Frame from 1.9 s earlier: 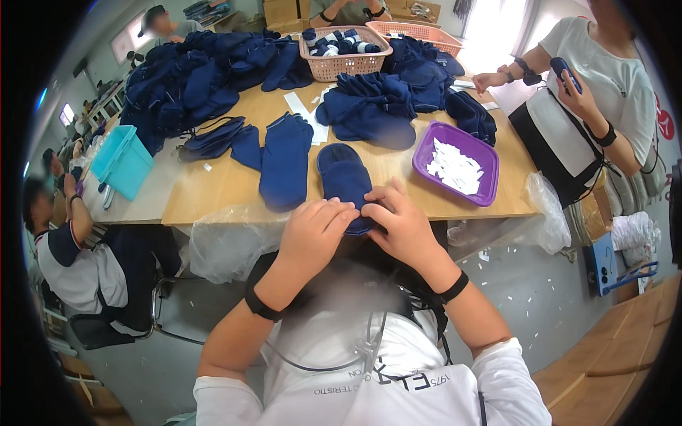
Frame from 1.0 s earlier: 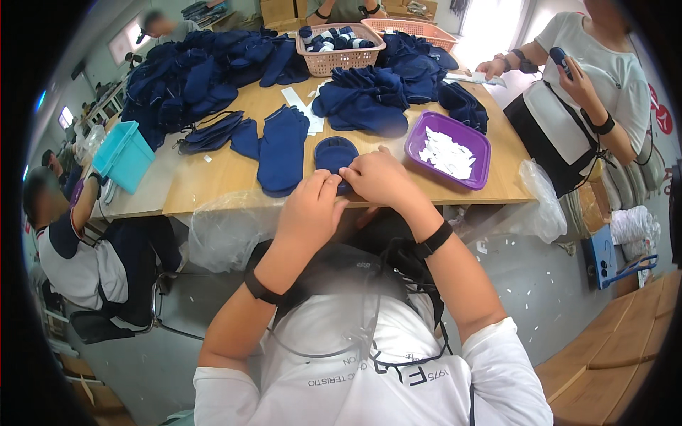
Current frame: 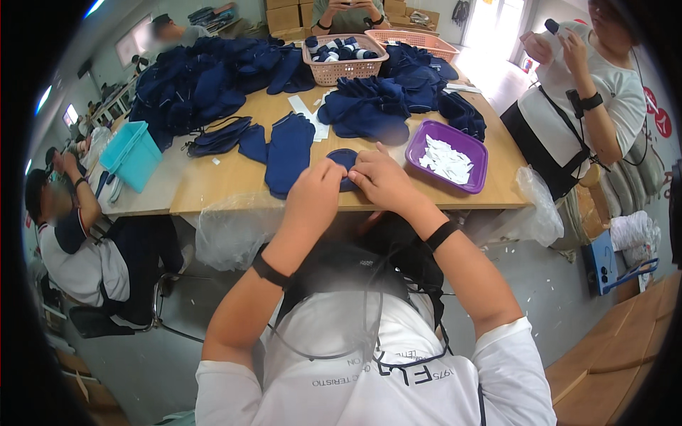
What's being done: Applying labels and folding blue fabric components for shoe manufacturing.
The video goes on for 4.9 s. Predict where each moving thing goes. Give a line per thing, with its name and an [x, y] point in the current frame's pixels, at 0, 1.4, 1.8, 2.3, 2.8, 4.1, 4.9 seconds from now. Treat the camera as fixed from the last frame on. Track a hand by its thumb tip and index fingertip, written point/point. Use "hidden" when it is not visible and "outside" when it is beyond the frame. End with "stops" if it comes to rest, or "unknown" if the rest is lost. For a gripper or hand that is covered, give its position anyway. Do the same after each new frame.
navy fabric slipper bundle: [343, 168] [344, 167] [343, 178] [341, 184] [342, 183] [349, 174] [346, 175]
left hand: [342, 179]/[340, 171] [335, 157]/[331, 161] [337, 166]/[334, 167] [336, 173]/[335, 171] [337, 172]/[338, 170] [341, 162]/[333, 171] [341, 163]/[333, 166]
right hand: [351, 177]/[352, 178] [346, 150]/[348, 152] [347, 162]/[352, 159] [346, 169]/[344, 167] [347, 172]/[347, 170] stops

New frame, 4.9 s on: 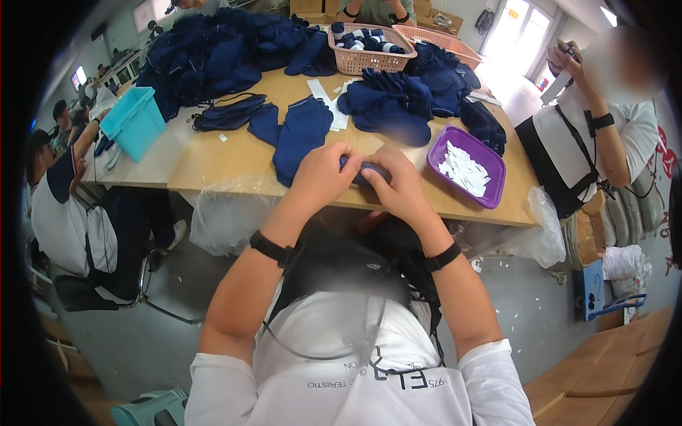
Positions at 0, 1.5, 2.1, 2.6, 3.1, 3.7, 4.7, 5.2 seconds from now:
navy fabric slipper bundle: [362, 171] [392, 147] [395, 146] [398, 150] [398, 150] [395, 150] [356, 204] [387, 206]
white paper label strip: hidden [363, 168] [365, 180] [317, 158] [237, 160] [234, 162] [261, 216] [258, 145]
left hand: [358, 157]/[349, 159] [355, 217]/[372, 201] [345, 211]/[356, 206] [279, 178]/[283, 172] [186, 178]/[201, 172] [283, 197]/[271, 167] [277, 222]/[277, 216] [244, 169]/[252, 167]
right hand: [364, 173]/[368, 163] [398, 144]/[391, 143] [403, 144]/[396, 141] [402, 145]/[396, 143] [409, 147]/[400, 144] [408, 150]/[400, 145] [356, 224]/[368, 190] [384, 224]/[401, 194]

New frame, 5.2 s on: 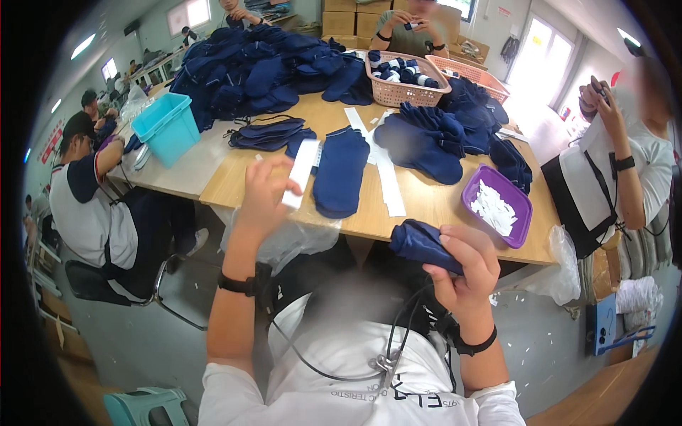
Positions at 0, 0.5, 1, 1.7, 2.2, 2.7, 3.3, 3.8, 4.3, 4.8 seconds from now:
navy fabric slipper bundle: [426, 247] [384, 275] [378, 287] [391, 278] [452, 253] [449, 255] [431, 251] [421, 253] [410, 253] [410, 256]
white paper label strip: [302, 173] [269, 201] [269, 201] [269, 201] [266, 196] [271, 199] [361, 300] [426, 274] stops
left hand: [284, 193]/[292, 192] [325, 263]/[354, 226] [380, 298]/[382, 273] [388, 290]/[376, 250] [262, 230]/[253, 196] [236, 233]/[237, 219] [341, 310]/[344, 308] [421, 286]/[390, 283] [410, 276]/[398, 278] [415, 278]/[401, 280]
right hand: [421, 263]/[441, 237] [391, 288]/[402, 275] [384, 299]/[385, 292] [393, 291]/[380, 259] [463, 258]/[447, 229] [457, 262]/[443, 232] [427, 270]/[428, 230] [413, 280]/[432, 226] [404, 281]/[413, 225] [407, 298]/[420, 232]

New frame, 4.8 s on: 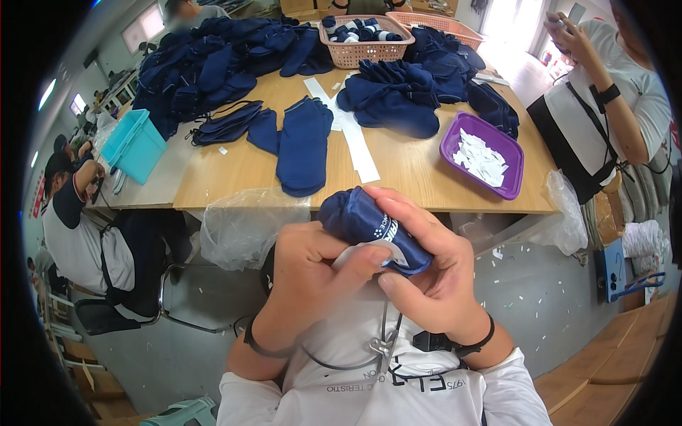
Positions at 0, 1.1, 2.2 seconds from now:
navy fabric slipper bundle: [374, 229] [383, 303] [371, 254]
white paper label strip: [368, 258] [332, 209] [351, 214]
left hand: [386, 252]/[373, 256] [363, 267]/[370, 249] [371, 291]/[378, 234]
right hand: [377, 280]/[376, 199] [372, 335]/[363, 300] [371, 275]/[365, 252]

